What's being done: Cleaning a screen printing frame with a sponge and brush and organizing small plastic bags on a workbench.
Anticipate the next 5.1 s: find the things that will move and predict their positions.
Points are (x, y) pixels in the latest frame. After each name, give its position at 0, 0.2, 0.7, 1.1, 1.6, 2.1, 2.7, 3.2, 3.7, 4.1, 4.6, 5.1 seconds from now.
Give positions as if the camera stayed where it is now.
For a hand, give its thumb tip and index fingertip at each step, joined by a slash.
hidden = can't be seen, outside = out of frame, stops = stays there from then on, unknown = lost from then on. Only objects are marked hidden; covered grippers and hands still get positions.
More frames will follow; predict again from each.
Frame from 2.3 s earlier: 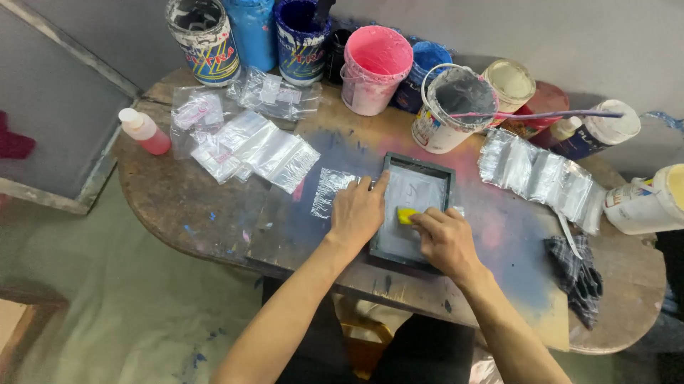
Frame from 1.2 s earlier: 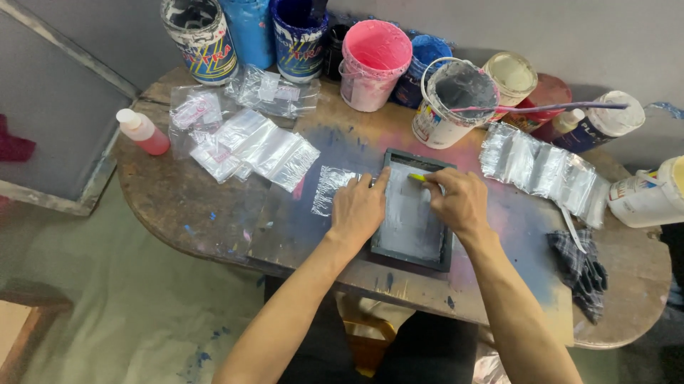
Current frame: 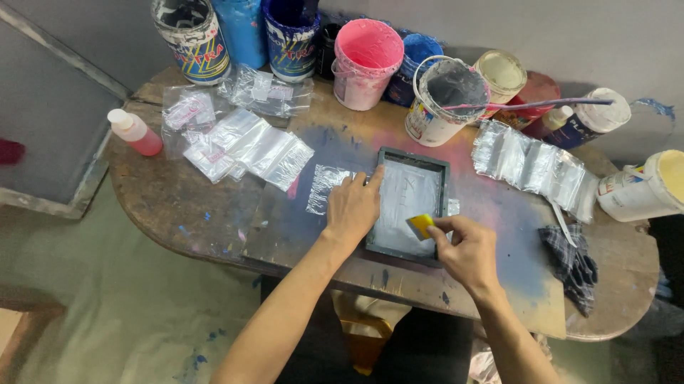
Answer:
small yellow squeegee: (421, 226) (437, 211) (442, 208) (442, 210) (451, 208) stops
left hand: (374, 189)/(381, 170) (374, 191)/(381, 171) (374, 190)/(382, 171) (374, 191)/(381, 170) (373, 191)/(381, 172) (374, 186)/(367, 178) (383, 190)/(366, 191) stops
right hand: (429, 231)/(432, 227) (445, 211)/(447, 212) (449, 208)/(450, 211) (452, 204)/(454, 214) (479, 234)/(485, 211) (461, 244)/(490, 198) (454, 247)/(481, 196) stops

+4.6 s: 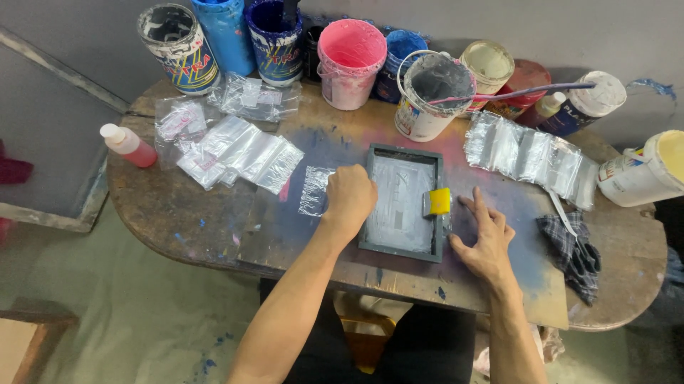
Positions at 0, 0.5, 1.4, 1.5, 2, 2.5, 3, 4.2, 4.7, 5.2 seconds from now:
small dark screen printing frame: (402, 202) (402, 201) (404, 197) (404, 197) (371, 191) (355, 194) (364, 199) stops
left hand: (366, 185)/(359, 189) (367, 184)/(361, 189) (366, 182)/(359, 187) (365, 182)/(359, 187) (334, 176)/(324, 181) (315, 181)/(308, 184) (329, 183)/(319, 183) (335, 176)/(326, 177) stops

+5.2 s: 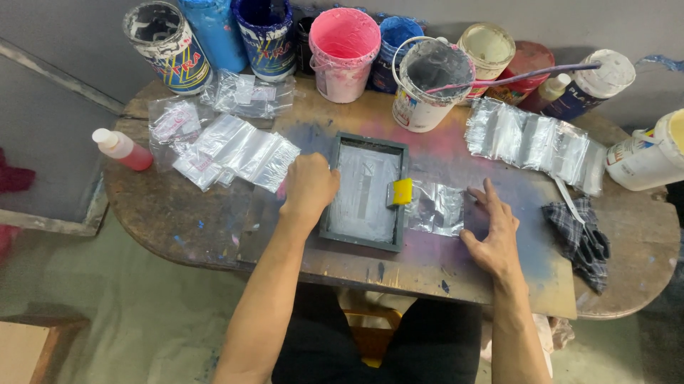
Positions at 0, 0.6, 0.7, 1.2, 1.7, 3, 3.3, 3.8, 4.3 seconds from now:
small yellow squeegee: (401, 192) (401, 192) (401, 192) (401, 192) (392, 192) (363, 172) (359, 179) (359, 197) (353, 200)
left hand: (331, 175)/(323, 176) (336, 172)/(323, 155) (334, 167)/(325, 152) (328, 175)/(333, 158) stops
right hand: (462, 239)/(487, 180) (462, 238)/(486, 181) (462, 237)/(485, 180) (462, 232)/(483, 183) (410, 193)/(416, 183) (379, 176)/(377, 170) (376, 184)/(375, 181) (380, 200)/(378, 199) (372, 205)/(369, 206)

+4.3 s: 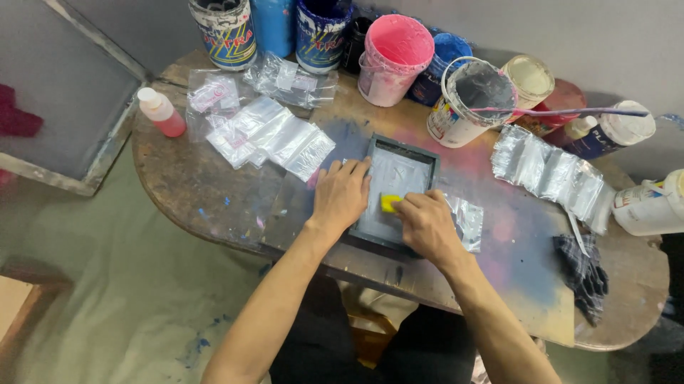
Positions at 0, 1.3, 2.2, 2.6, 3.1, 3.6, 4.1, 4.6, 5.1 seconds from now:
small yellow squeegee: (390, 203) (397, 178) (388, 230) (388, 227) (392, 198) (391, 228) (393, 202) (400, 169) (378, 222)
right hand: (398, 211)/(396, 211) (404, 185)/(405, 184) (398, 238)/(399, 236) (397, 236)/(396, 236) (400, 206)/(404, 208) (401, 234)/(406, 236) (402, 205)/(405, 204) (405, 175)/(406, 170) (386, 234)/(385, 231)

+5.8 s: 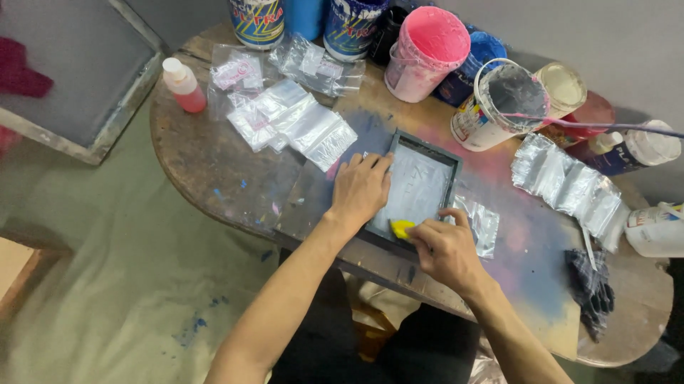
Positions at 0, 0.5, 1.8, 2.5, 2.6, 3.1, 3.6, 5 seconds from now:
small yellow squeegee: (402, 228) (408, 222) (410, 193) (418, 162) (413, 175) (408, 223) (414, 187) (449, 200)
right hand: (413, 238)/(412, 239) (422, 227)/(418, 235) (420, 198)/(416, 199) (427, 166)/(424, 164) (423, 180)/(419, 180) (424, 230)/(415, 231) (423, 194)/(418, 195) (461, 198)/(463, 199)

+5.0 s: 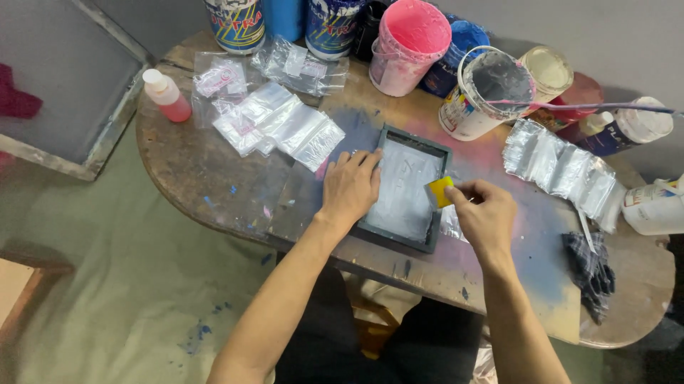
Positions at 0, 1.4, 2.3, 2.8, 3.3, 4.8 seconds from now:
left hand: (378, 169)/(380, 154) (378, 169)/(381, 153) (380, 168)/(367, 160) stops
right hand: (450, 190)/(453, 190) (474, 184)/(476, 187) (462, 229)/(472, 195) stops

